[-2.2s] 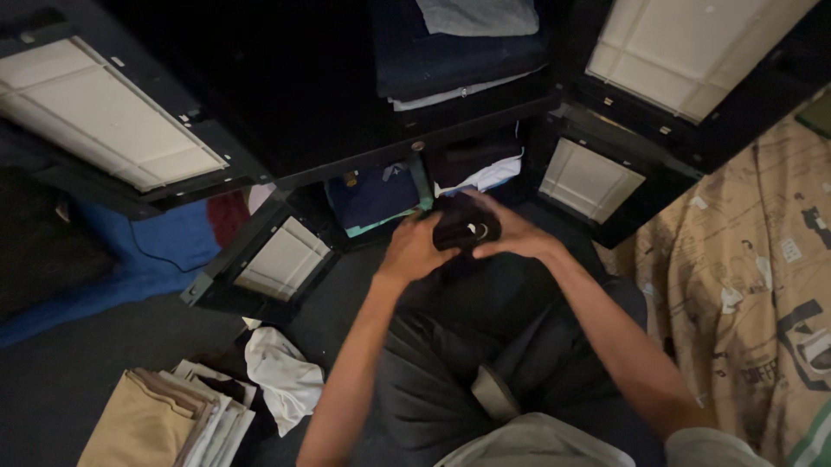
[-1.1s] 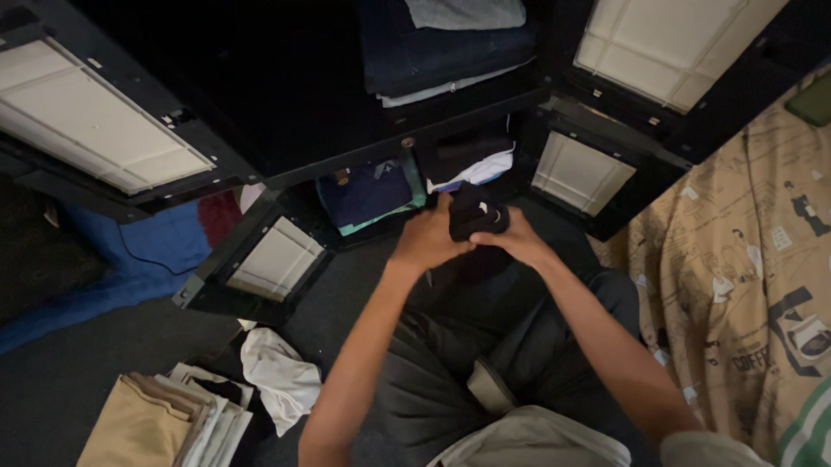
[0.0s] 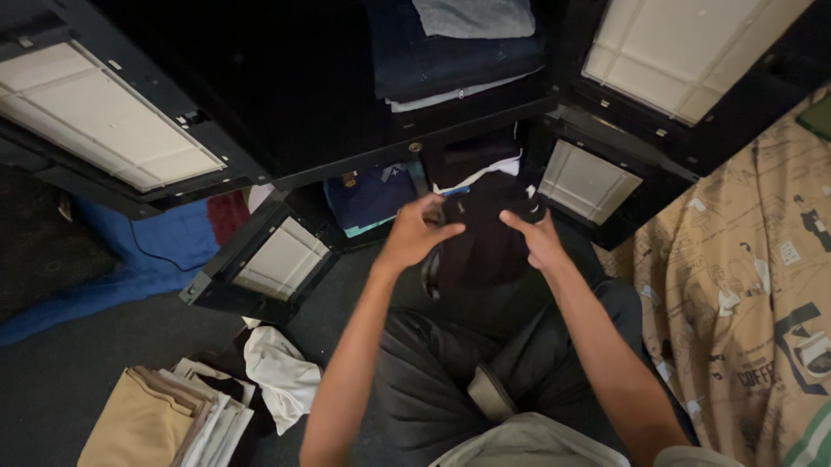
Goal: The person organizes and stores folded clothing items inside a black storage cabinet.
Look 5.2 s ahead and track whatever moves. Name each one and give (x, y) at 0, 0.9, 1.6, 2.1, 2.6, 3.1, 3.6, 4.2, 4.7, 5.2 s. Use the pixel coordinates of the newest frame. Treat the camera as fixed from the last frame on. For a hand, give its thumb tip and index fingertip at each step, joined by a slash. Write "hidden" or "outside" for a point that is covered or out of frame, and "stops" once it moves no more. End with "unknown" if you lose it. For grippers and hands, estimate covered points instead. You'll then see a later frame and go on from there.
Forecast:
dark folded garment: (483, 237) (473, 234) (470, 228) (473, 228) (477, 233) (487, 233) (482, 227) (470, 226) (476, 231) (481, 233)
left hand: (462, 230)/(451, 204) (466, 205)/(442, 194) (473, 233)/(451, 205) (483, 252)/(459, 206) (481, 264)/(464, 224) (446, 268)/(442, 259) (493, 261)/(453, 185) (487, 241)/(464, 202) (481, 248)/(469, 230) (472, 224)/(458, 204)
right hand: (503, 216)/(512, 197) (479, 242)/(479, 211) (495, 243)/(503, 172) (482, 241)/(479, 218) (493, 240)/(484, 219) (510, 227)/(503, 206) (492, 237)/(482, 213) (484, 241)/(475, 205) (478, 250)/(481, 210) (502, 238)/(490, 176)

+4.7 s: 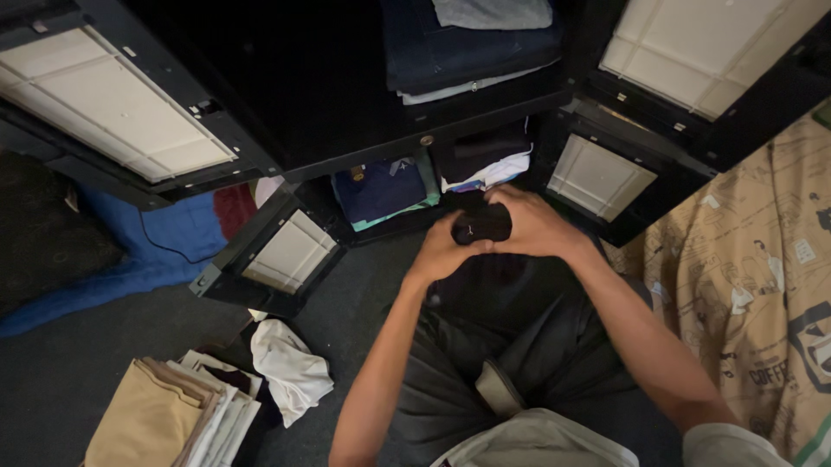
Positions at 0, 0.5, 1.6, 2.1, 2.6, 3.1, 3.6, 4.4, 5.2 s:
dark folded garment: (484, 231) (491, 232) (492, 233) (480, 232) (479, 240) (497, 224) (503, 227) (504, 222) (492, 178)
left hand: (490, 248)/(478, 229) (481, 224)/(467, 203) (493, 246)/(477, 223) (483, 240)/(473, 213) (481, 228)/(475, 202) (494, 245)/(475, 193) (485, 244)/(475, 216) (434, 171)/(455, 181) (466, 150)/(452, 132)
right hand: (486, 250)/(491, 209) (512, 238)/(501, 175) (492, 259)/(487, 225) (483, 261)/(481, 228) (496, 281)/(498, 246) (493, 240)/(495, 229) (517, 215)/(519, 209) (547, 186)/(537, 182) (516, 175)/(519, 136)

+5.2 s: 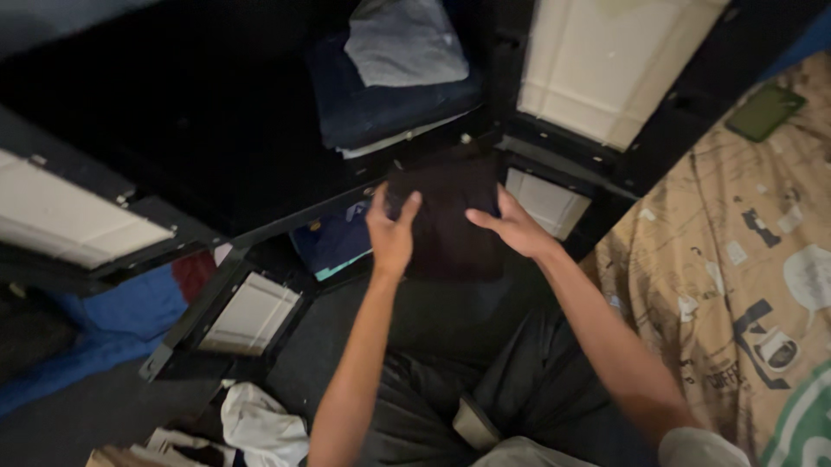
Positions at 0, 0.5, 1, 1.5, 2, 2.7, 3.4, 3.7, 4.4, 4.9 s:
dark folded garment: (447, 218) (411, 107) (402, 57) (415, 40) (414, 32) (390, 50) stops
left hand: (419, 195)/(406, 179) (378, 77)/(361, 68) (377, 18)/(329, 1) (384, 7)/outside (411, 62)/(398, 27) (423, 99)/(395, 46) (407, 104)/(387, 64) (399, 103)/(377, 62) (412, 114)/(386, 68) (403, 151)/(367, 102)
right hand: (469, 213)/(469, 176) (439, 86)/(442, 54) (419, 10)/outside outside (389, 33)/(401, 7) (424, 35)/(435, 12) (413, 102)/(450, 58) (381, 103)/(426, 48) (393, 66)/(404, 30) (406, 60)/(414, 26)

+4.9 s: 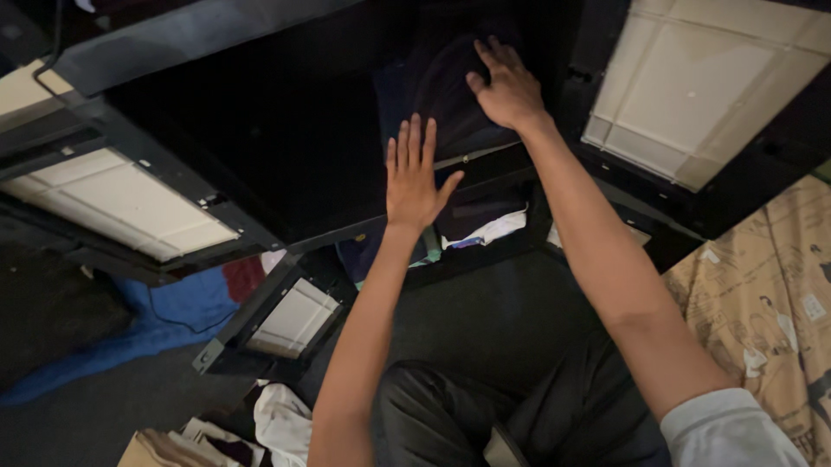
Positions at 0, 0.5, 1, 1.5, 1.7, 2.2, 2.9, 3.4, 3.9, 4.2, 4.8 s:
tan folded garment: (158, 453) (158, 453) (158, 453) (158, 453) (158, 453) (158, 453) outside outside outside outside outside
stack of folded light-colored clothes: (218, 446) (218, 446) (218, 446) (218, 446) (218, 446) outside outside outside outside outside outside
left hand: (463, 172)/(429, 120) (464, 179)/(429, 119) (416, 304)/(369, 250) outside outside outside outside outside outside outside outside
right hand: (471, 76)/(481, 39) (470, 85)/(483, 49) (379, 207)/(380, 160) outside outside outside outside outside outside outside outside

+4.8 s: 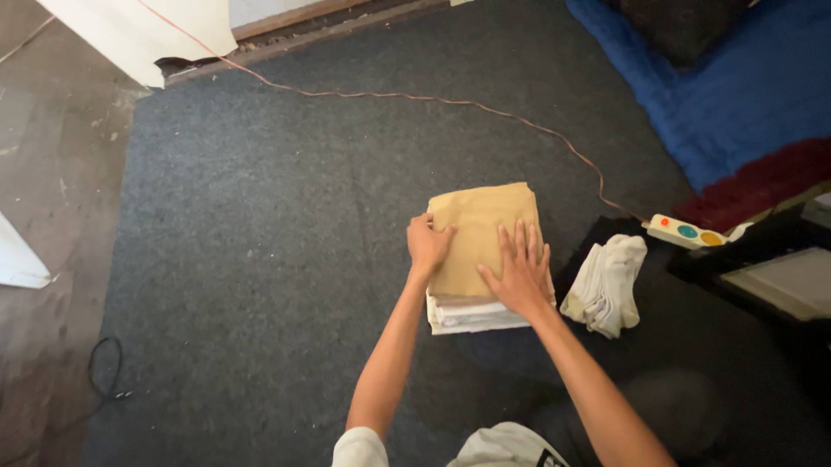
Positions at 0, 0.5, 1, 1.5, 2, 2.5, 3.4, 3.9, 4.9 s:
tan folded garment: (483, 237) (479, 239) (478, 238) (480, 234) (608, 257) (792, 363) outside outside outside
left hand: (454, 227)/(433, 215) (446, 191)/(439, 186) (444, 198)/(432, 202) (468, 225)/(462, 202) (618, 257)/(629, 214) (759, 336)/(804, 308) outside outside outside
right hand: (478, 269)/(503, 225) (481, 269)/(504, 224) (480, 268)/(505, 224) (484, 265)/(510, 226) (625, 251)/(603, 230) outside outside outside outside

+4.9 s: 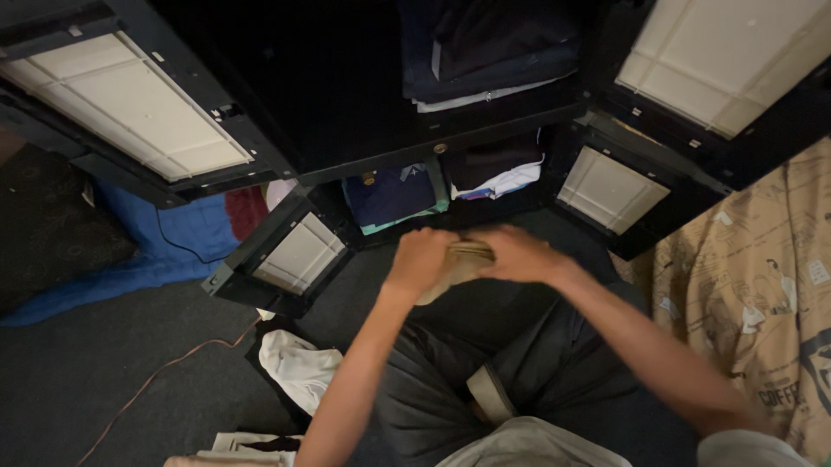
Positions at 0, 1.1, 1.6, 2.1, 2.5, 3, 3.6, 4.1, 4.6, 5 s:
tan folded garment: (460, 262) (476, 251) (476, 261) (482, 245) (487, 249) (472, 235) (459, 250) (456, 247) (484, 235) (481, 248)
left hand: (452, 251)/(456, 239) (474, 252)/(464, 232) (482, 259)/(474, 226) (473, 261)/(465, 230) (453, 264)/(445, 252) (438, 225)/(435, 215) (430, 239)/(431, 224) (440, 241)/(439, 226) (441, 263)/(437, 250) (459, 254)/(455, 245)
right hand: (475, 271)/(462, 235) (498, 245)/(484, 222) (486, 239)/(483, 225) (506, 236)/(493, 222) (508, 226)/(504, 219) (514, 200)/(502, 197) (515, 241)/(498, 232) (462, 254)/(458, 233) (493, 229)/(484, 214) (488, 236)/(477, 219)

